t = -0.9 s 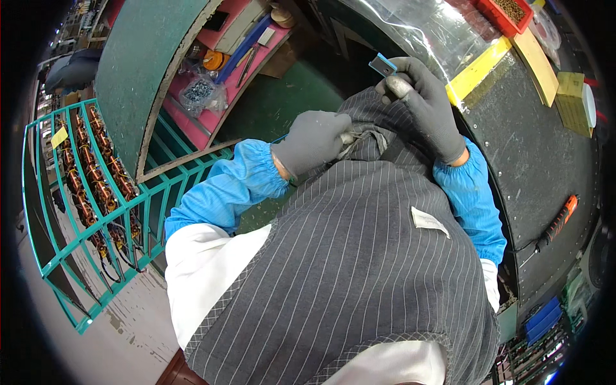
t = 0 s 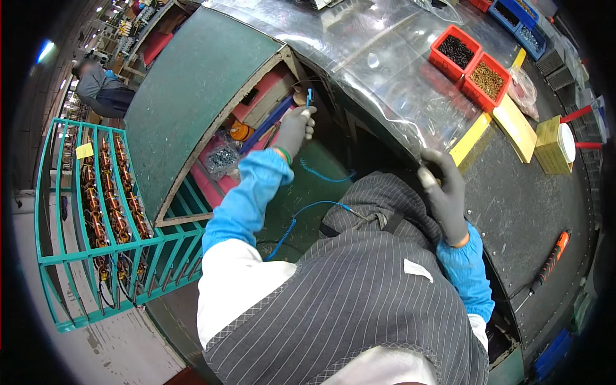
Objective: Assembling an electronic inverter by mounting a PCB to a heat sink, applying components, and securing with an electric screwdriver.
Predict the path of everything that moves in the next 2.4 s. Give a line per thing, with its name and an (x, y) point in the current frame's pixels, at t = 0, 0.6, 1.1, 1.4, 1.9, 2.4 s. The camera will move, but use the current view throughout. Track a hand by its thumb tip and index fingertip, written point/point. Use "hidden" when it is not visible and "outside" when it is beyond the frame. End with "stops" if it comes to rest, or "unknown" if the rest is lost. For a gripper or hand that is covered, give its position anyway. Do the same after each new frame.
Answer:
left hand: (308, 112)/(317, 107) (310, 64)/(304, 52) (408, 146)/(427, 134) (403, 150)/(422, 139) (400, 149)/(420, 138) (420, 149)/(438, 134)
right hand: (420, 174)/(423, 154) (496, 225)/(508, 206) (486, 243)/(491, 223) (481, 246)/(486, 227) (484, 230)/(488, 214) (521, 109)/(520, 112)

